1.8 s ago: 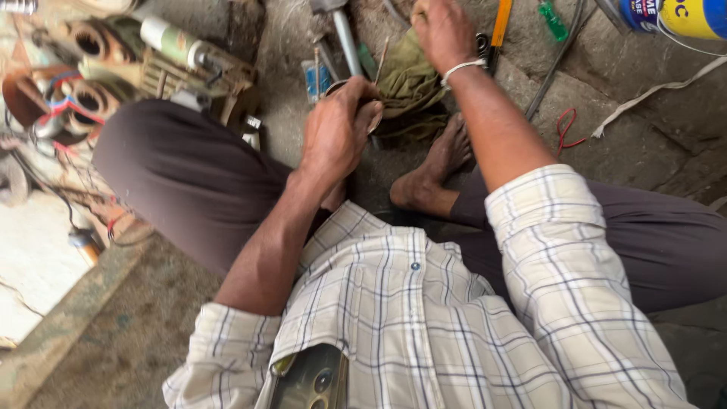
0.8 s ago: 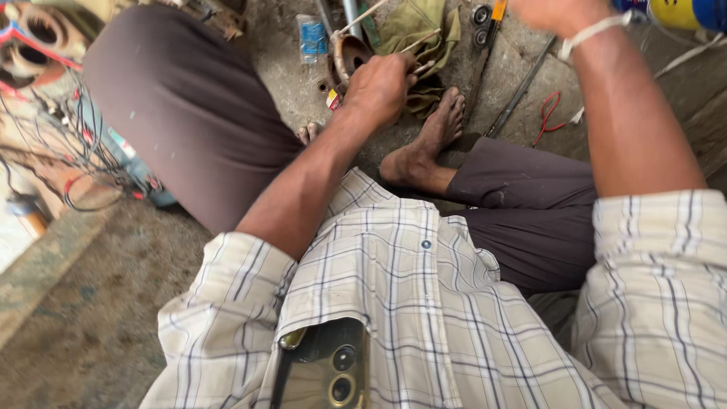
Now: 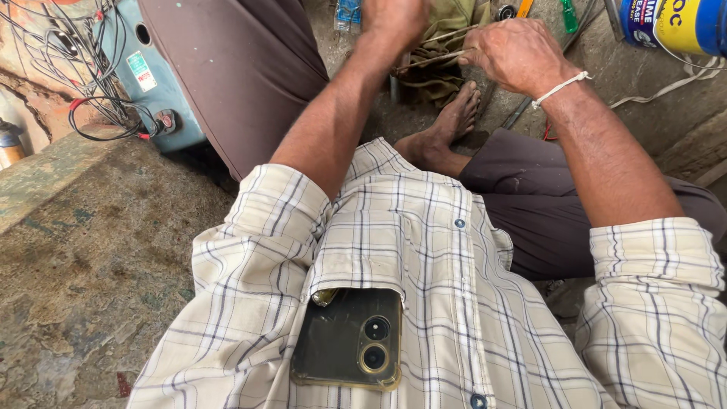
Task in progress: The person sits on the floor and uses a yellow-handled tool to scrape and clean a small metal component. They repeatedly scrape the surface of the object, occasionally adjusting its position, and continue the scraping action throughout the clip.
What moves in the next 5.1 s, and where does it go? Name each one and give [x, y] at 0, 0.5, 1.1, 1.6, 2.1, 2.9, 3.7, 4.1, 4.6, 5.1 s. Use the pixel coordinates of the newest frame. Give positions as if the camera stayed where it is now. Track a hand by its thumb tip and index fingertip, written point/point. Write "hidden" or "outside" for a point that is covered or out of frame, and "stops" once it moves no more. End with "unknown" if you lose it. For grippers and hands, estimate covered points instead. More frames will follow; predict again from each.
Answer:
left hand: [419, 9]/[414, 12] [389, 35]/[385, 17] [403, 18]/[388, 10] [406, 18]/[395, 15] [400, 20]/[394, 19] [385, 43]/[387, 32] [399, 20]/[388, 19] [391, 26]/[387, 24] [391, 30]/[388, 29] [391, 31]/[385, 31]
right hand: [462, 61]/[474, 51] [438, 71]/[454, 66] [439, 75]/[439, 73] [429, 68]/[444, 64] [436, 58]/[441, 66] [433, 74]/[438, 77] [433, 76]/[432, 78] [436, 69]/[436, 66] [437, 65]/[436, 56] [432, 67]/[430, 44]

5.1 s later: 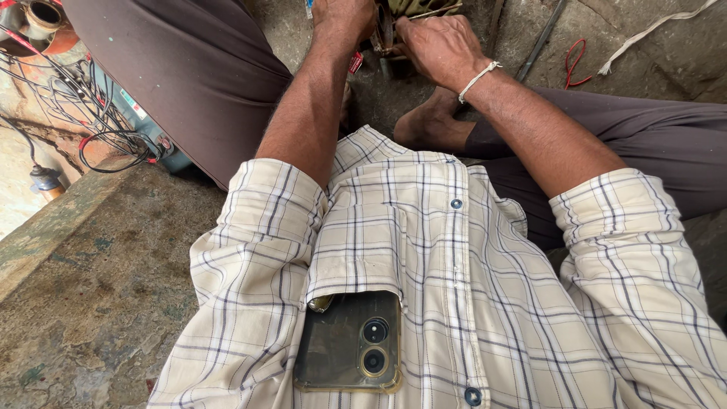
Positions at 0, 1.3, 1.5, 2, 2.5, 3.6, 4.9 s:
rusty round metal pump cover with long bolts: [383, 27] [379, 9] [375, 14] outside outside outside outside
yellow and black hacksaw blade: [495, 20] [495, 20] [495, 20] outside hidden hidden outside
left hand: [365, 3]/[360, 5] [387, 5]/outside [377, 10]/outside outside outside outside outside

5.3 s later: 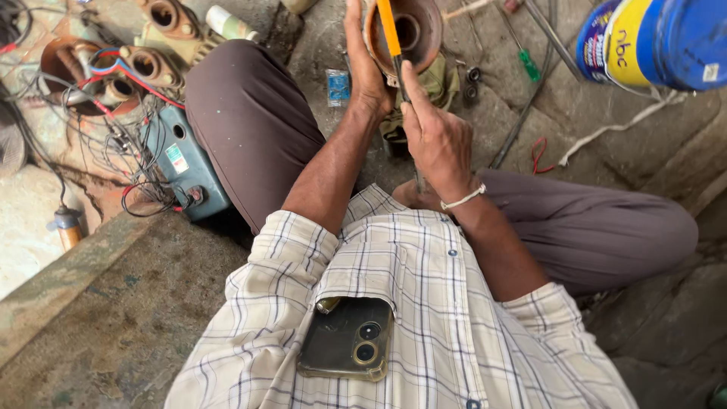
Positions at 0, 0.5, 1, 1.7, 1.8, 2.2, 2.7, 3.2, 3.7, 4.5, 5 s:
rusty round metal pump cover with long bolts: [404, 32] [395, 32] [396, 39] [394, 31] [404, 36] [388, 29] [402, 39] [408, 52] [408, 51] [375, 39] [401, 47]
yellow and black hacksaw blade: [399, 66] [403, 50] [435, 45] [440, 62] [445, 33] [462, 71] [426, 70] [419, 78] [424, 67] [382, 63] [431, 71]
left hand: [346, 17]/outside [347, 22]/[377, 2] [347, 24]/[385, 8] [341, 18]/[387, 4] [347, 20]/[389, 4] [340, 23]/[387, 7] [365, 16]/[406, 10] [390, 24]/[404, 22] [389, 28]/[396, 22] [344, 17]/[390, 19] [358, 27]/[387, 25]
right hand: [408, 84]/[416, 43] [394, 74]/[406, 37] [417, 34]/[418, 3] [437, 73]/[445, 28] [441, 40]/outside [460, 108]/[471, 71] [426, 83]/[447, 38] [424, 86]/[439, 45] [417, 60]/[430, 30] [401, 80]/[404, 42] [415, 44]/[424, 42]

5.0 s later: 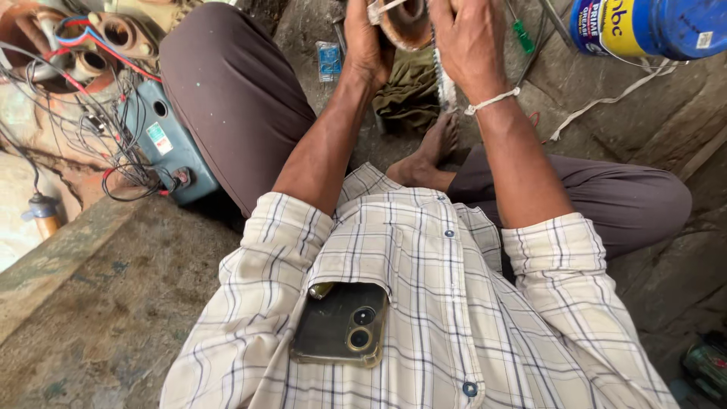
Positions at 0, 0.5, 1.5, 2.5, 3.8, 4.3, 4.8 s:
rusty round metal pump cover with long bolts: [403, 16] [383, 21] [384, 33] [408, 53] [405, 52] [393, 57] [401, 57]
yellow and black hacksaw blade: [438, 40] [404, 37] [444, 67] [429, 58] [447, 83] [453, 94] [452, 93]
left hand: outside outside [368, 1]/[374, 23] [389, 19]/[402, 28] [387, 23]/[378, 31] [396, 43]/[372, 34] [395, 48]/[375, 33]
right hand: [423, 10]/[433, 8] [413, 36]/outside [446, 105]/[450, 73] [426, 80]/[434, 43] [447, 111]/[462, 70] [452, 116]/[466, 77] [451, 114]/[466, 77]

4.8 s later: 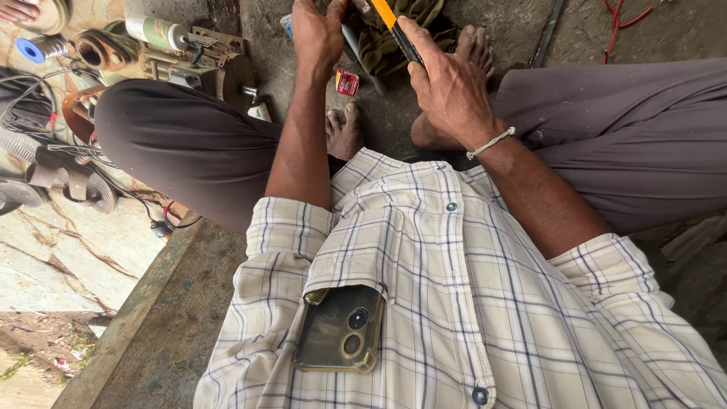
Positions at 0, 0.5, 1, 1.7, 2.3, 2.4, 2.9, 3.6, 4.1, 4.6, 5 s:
rusty round metal pump cover with long bolts: [357, 6] [354, 12] [357, 16] [362, 23] [366, 28] [366, 24] [367, 26] [356, 28] [361, 20] [350, 21] [356, 19]
yellow and black hacksaw blade: [403, 42] [382, 40] [365, 20] [381, 29] [383, 66] [379, 65] [380, 70] [346, 55] [375, 59] [346, 45] [378, 45]
right hand: [413, 67]/[411, 16] [400, 48]/[388, 4] [380, 40]/outside [387, 62]/[378, 14] [400, 91]/[385, 44] [397, 93]/[380, 47] [400, 94]/[383, 48] [379, 89]/[346, 46] [394, 86]/[363, 47] [382, 76]/[347, 35] [406, 78]/[384, 39]

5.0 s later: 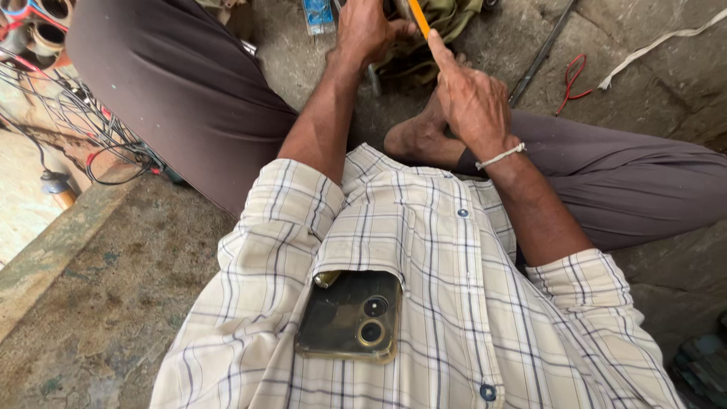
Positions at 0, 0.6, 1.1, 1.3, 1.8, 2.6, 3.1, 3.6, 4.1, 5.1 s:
rusty round metal pump cover with long bolts: [401, 11] [399, 12] [397, 10] [402, 11] [365, 1] outside outside outside outside hidden
yellow and black hacksaw blade: [429, 41] [430, 40] [426, 43] [428, 47] [387, 9] outside outside [429, 21] [421, 23] [422, 26]
left hand: [410, 29]/outside [400, 7]/[392, 5] [393, 4]/[389, 4] [399, 3]/outside outside outside outside outside outside [377, 1]/outside
right hand: [443, 81]/[439, 37] [435, 68]/[441, 19] [435, 78]/[436, 33] [436, 73]/[432, 27] [407, 45]/outside [403, 28]/outside [434, 24]/outside [431, 52]/outside [429, 55]/outside [434, 64]/[434, 12]

